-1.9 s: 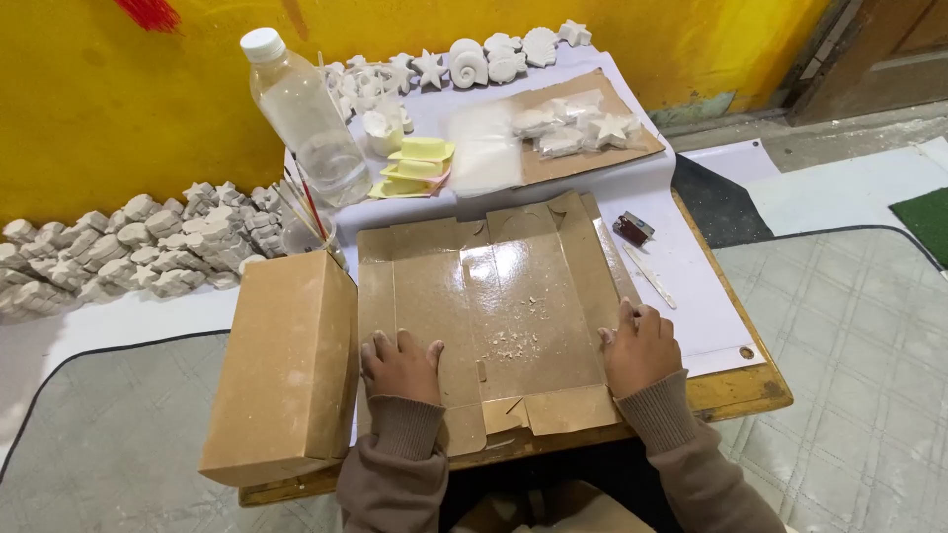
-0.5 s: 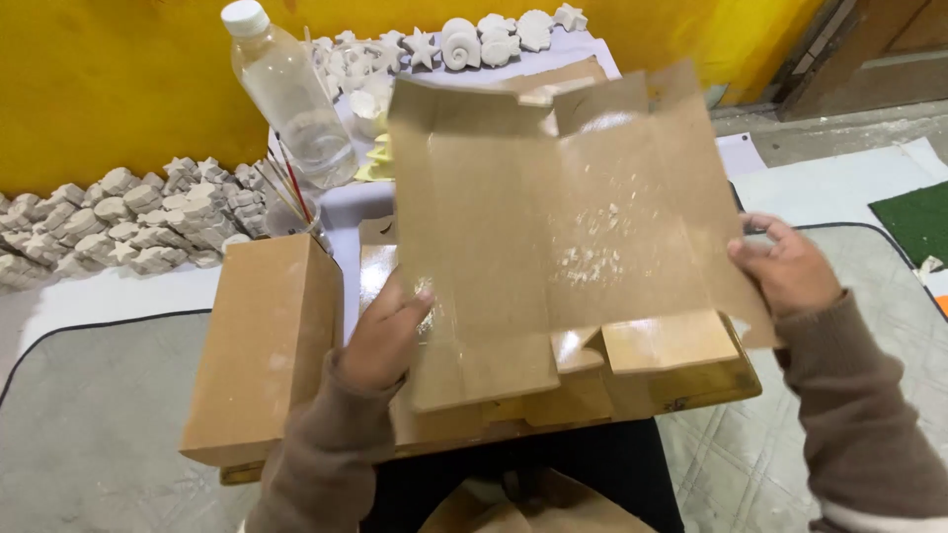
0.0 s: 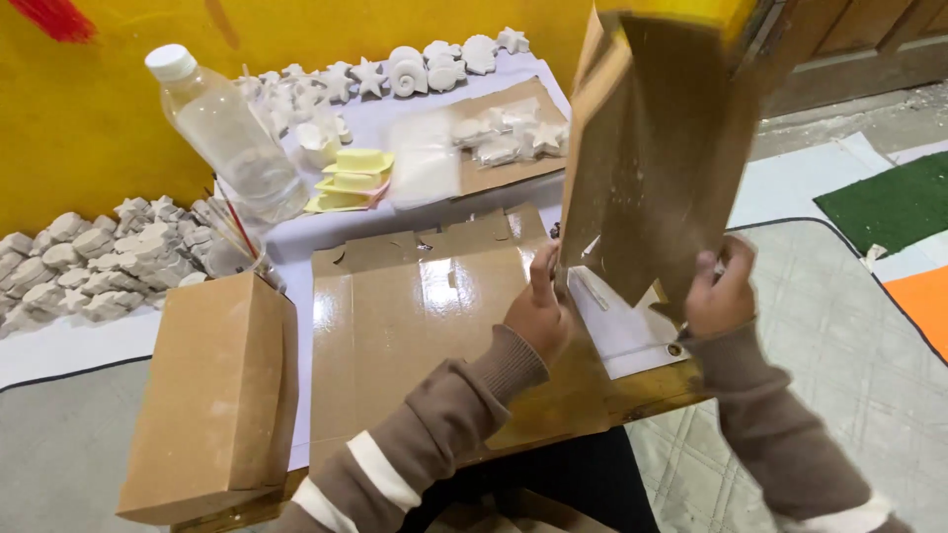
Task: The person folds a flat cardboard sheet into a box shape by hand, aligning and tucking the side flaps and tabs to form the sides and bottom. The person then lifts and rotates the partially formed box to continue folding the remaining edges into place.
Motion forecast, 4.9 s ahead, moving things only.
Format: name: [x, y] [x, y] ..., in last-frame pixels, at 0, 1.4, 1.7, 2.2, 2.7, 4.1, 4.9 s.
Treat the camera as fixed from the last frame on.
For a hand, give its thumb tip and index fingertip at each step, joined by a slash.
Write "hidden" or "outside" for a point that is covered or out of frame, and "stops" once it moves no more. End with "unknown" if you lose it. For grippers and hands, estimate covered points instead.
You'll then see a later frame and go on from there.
brown die-cut cardboard box sheet: [652, 170] [708, 168] [695, 150] [624, 144] [515, 252] [473, 327] [458, 297]
left hand: [556, 303]/[554, 245] [552, 314]/[553, 257] [545, 310]/[541, 254] [503, 278]/[500, 241] [398, 368]/[376, 313] [361, 423]/[364, 426] [397, 292]/[392, 289]
right hand: [707, 249]/[731, 233] [678, 281]/[755, 280] [626, 227]/[649, 184] [605, 239]/[630, 233] [685, 287]/[703, 233] [488, 433]/[483, 398] [451, 326]/[441, 321]

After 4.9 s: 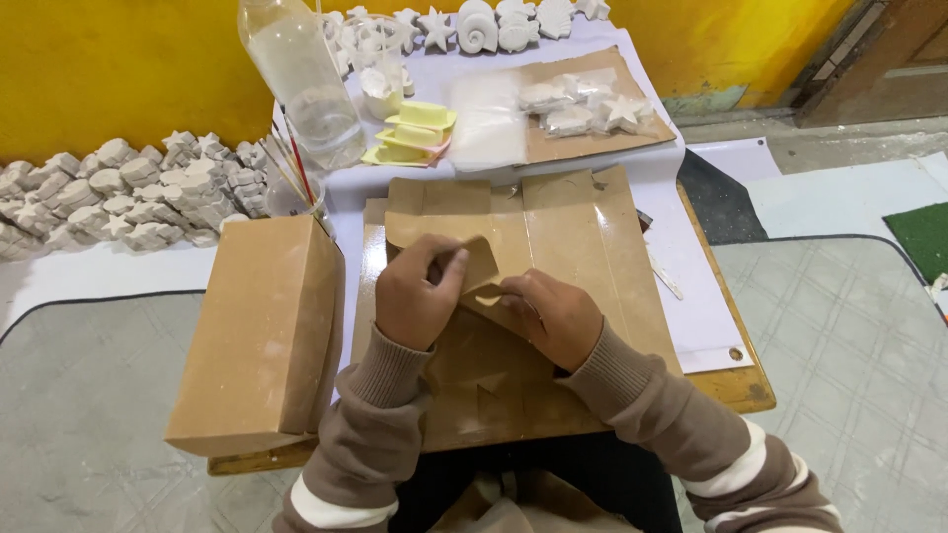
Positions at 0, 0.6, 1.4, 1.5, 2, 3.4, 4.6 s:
left hand: [463, 253]/[459, 248] [460, 313]/[469, 312] [452, 341]/[448, 348] [449, 343]/[445, 350] [441, 354]/[440, 353] [452, 389]/[453, 392] [458, 392]/[465, 381]
right hand: [513, 296]/[502, 289] [492, 354]/[497, 354] [463, 369]/[466, 375] [465, 370]/[466, 376] [460, 369]/[468, 372] [482, 390]/[475, 412] [482, 388]/[479, 399]

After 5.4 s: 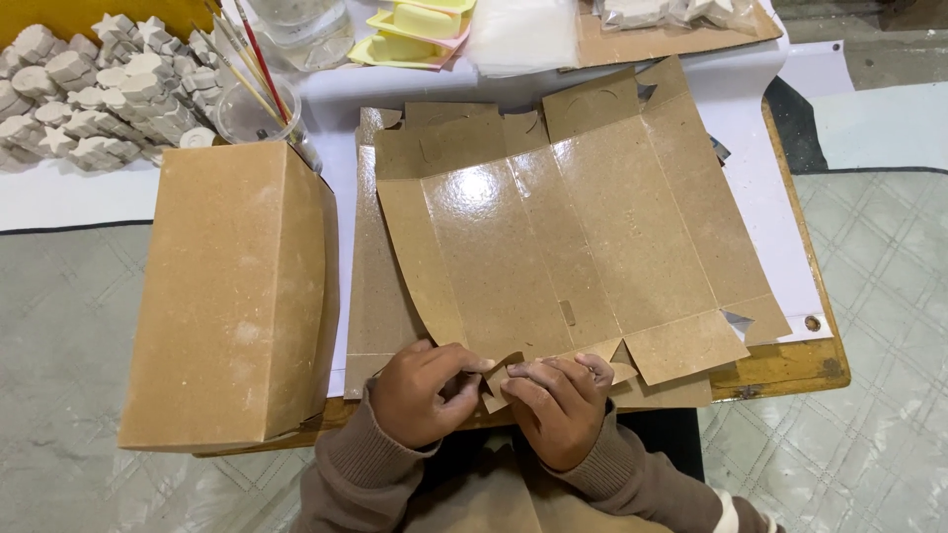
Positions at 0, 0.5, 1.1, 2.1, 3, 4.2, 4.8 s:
brown die-cut cardboard box sheet: [566, 237] [568, 237] [572, 234] [570, 246] [571, 256] [570, 244] [566, 241]
right hand: [504, 373]/[508, 384] [499, 377]/[501, 382] [513, 371]/[501, 385] [505, 365]/[506, 362] [495, 363]/[494, 371] [489, 355]/[484, 349] [478, 347]/[479, 347]

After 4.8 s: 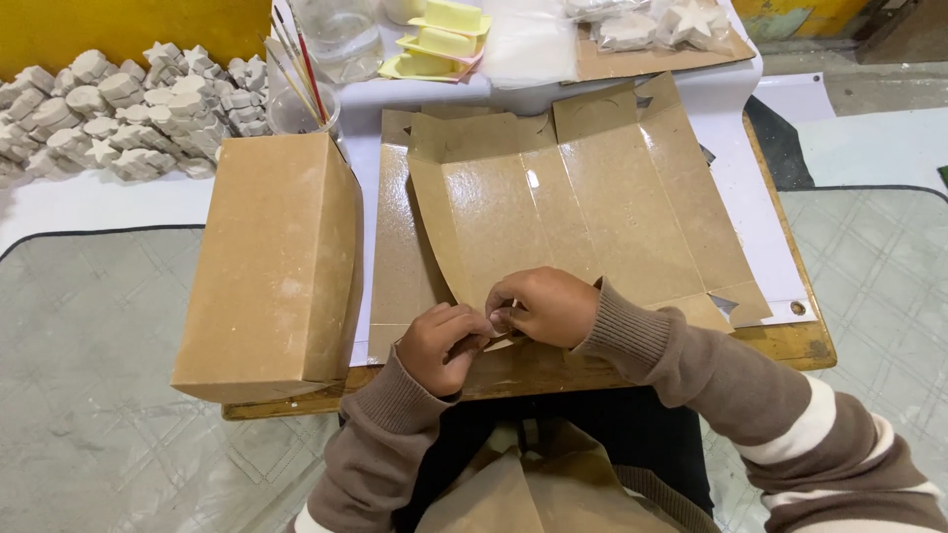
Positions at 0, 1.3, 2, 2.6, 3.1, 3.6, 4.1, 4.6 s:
left hand: [485, 331]/[492, 341] [492, 336]/[491, 330] [487, 329]/[488, 329] [480, 325]/[490, 325] [473, 316]/[480, 326] [484, 299]/[489, 313] [474, 318]/[493, 323] [485, 320]/[496, 320]
right hand: [491, 317]/[492, 318] [504, 334]/[503, 322] [504, 326]/[497, 320] [493, 313]/[498, 316] [486, 307]/[485, 316] stops

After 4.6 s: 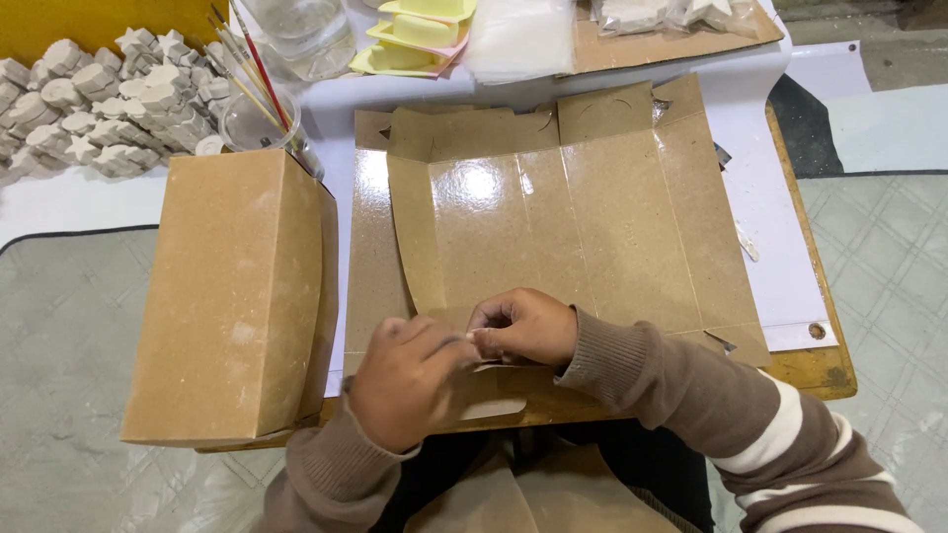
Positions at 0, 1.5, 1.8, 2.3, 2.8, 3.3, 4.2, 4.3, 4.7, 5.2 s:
brown die-cut cardboard box sheet: [560, 237] [557, 228] [560, 232] [564, 235] [566, 241] [562, 255] [562, 263] [561, 258] [590, 277] [585, 243]
left hand: [466, 357]/[477, 358] [478, 347]/[472, 367] [471, 349]/[471, 369] [466, 351]/[478, 359] [480, 358]/[471, 363] [466, 355]/[463, 357] [410, 331]/[394, 302] [424, 321]/[381, 276] [467, 420]/[391, 329] [486, 413]/[493, 388]
right hand: [468, 338]/[475, 350] [468, 329]/[460, 340] [476, 312]/[463, 310] [476, 305]/[469, 302] [539, 256]/[523, 249] [684, 397]/[690, 351] [732, 349]/[741, 310] [730, 339]/[742, 296] [865, 348]/[885, 294] outside

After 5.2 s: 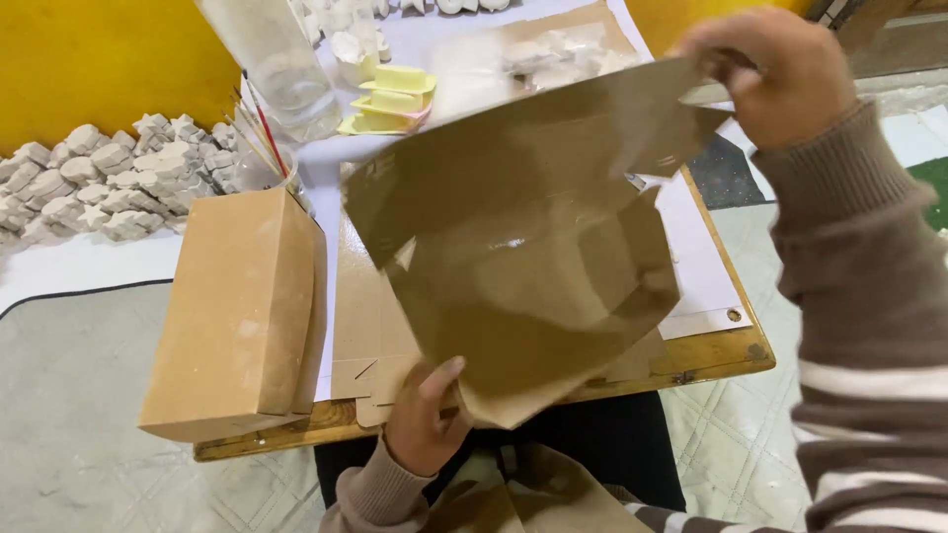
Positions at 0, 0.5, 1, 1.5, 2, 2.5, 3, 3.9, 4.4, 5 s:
brown die-cut cardboard box sheet: [518, 237] [471, 262] [470, 258] [469, 268] [448, 262] [448, 258] [455, 260] [453, 267] [454, 261] [453, 258]
left hand: [457, 396]/[458, 364] [514, 379]/[532, 362] [479, 352]/[488, 362] [537, 333]/[540, 325] [540, 325]/[541, 321] [548, 338]/[542, 331] [584, 349]/[550, 329] [580, 324]/[562, 306] [578, 323]/[576, 304] [567, 308]/[581, 286]
right hand: [734, 64]/[683, 53] [460, 116]/[425, 115] [606, 235]/[616, 222] [584, 192]/[580, 187] [549, 226]/[553, 190] [569, 212]/[558, 189] [578, 208]/[560, 180] [573, 220]/[539, 199] [592, 191]/[556, 171] [596, 318]/[605, 283]

